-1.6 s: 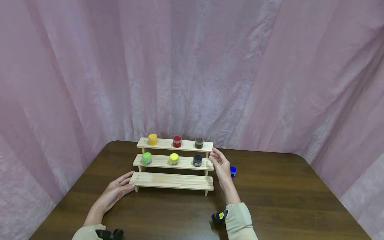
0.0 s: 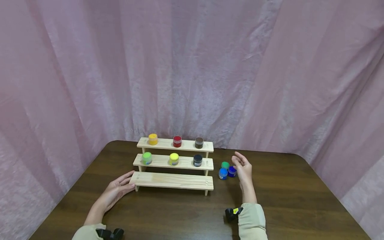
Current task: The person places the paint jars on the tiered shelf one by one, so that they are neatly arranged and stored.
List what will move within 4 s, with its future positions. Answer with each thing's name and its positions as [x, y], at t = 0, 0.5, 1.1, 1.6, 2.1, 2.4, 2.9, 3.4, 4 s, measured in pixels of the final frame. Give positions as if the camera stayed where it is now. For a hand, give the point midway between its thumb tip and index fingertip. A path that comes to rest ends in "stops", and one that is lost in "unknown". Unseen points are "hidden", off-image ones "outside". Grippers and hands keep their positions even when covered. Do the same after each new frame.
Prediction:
dark blue paint jar: [232, 171] [232, 171] [232, 171] [232, 171] [233, 171] [234, 170] [235, 167] [232, 160] [221, 155]
right hand: [231, 155] [233, 160] [230, 167] [230, 168] [231, 168] [232, 167] [233, 164] [231, 156] [218, 150]

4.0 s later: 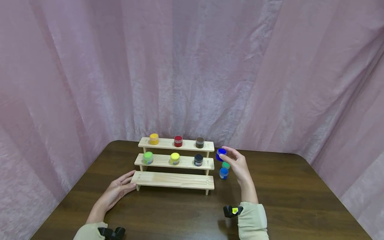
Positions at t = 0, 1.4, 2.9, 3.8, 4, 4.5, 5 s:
dark blue paint jar: [221, 155] [177, 162] [148, 175] stops
right hand: [219, 150] [175, 159] [145, 173] [155, 172] [161, 172] [179, 168] [198, 156]

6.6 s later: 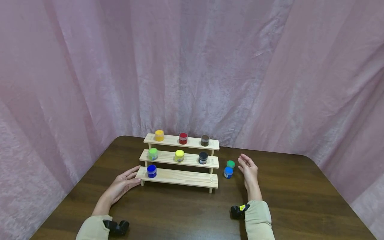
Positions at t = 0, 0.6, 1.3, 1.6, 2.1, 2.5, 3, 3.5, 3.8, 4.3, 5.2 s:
dark green paint jar: [230, 165] [230, 165] [231, 165] [231, 164] [236, 161] [237, 155] [232, 148] [212, 148] [201, 152] [187, 161] [179, 174]
right hand: [237, 156] [230, 160] [230, 162] [230, 161] [235, 157] [237, 150] [233, 143] [213, 142] [201, 146] [185, 155] [177, 169]

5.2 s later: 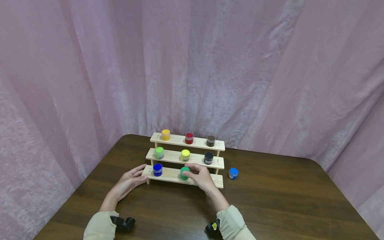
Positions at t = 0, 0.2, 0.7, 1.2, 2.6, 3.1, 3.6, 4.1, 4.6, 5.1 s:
right hand: [182, 168] [182, 169] [181, 169] [183, 168] [197, 154] [221, 145] [234, 147] [237, 154] [232, 163] [230, 169]

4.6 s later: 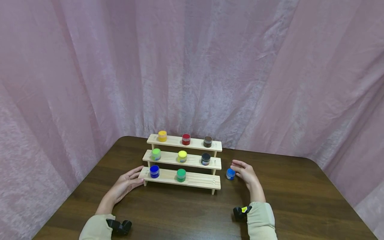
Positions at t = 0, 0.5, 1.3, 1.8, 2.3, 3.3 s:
light blue paint jar: [230, 174] [230, 174] [231, 173] [233, 165] [229, 158] [207, 174]
right hand: [230, 163] [227, 170] [227, 171] [229, 161] [226, 155] [203, 172]

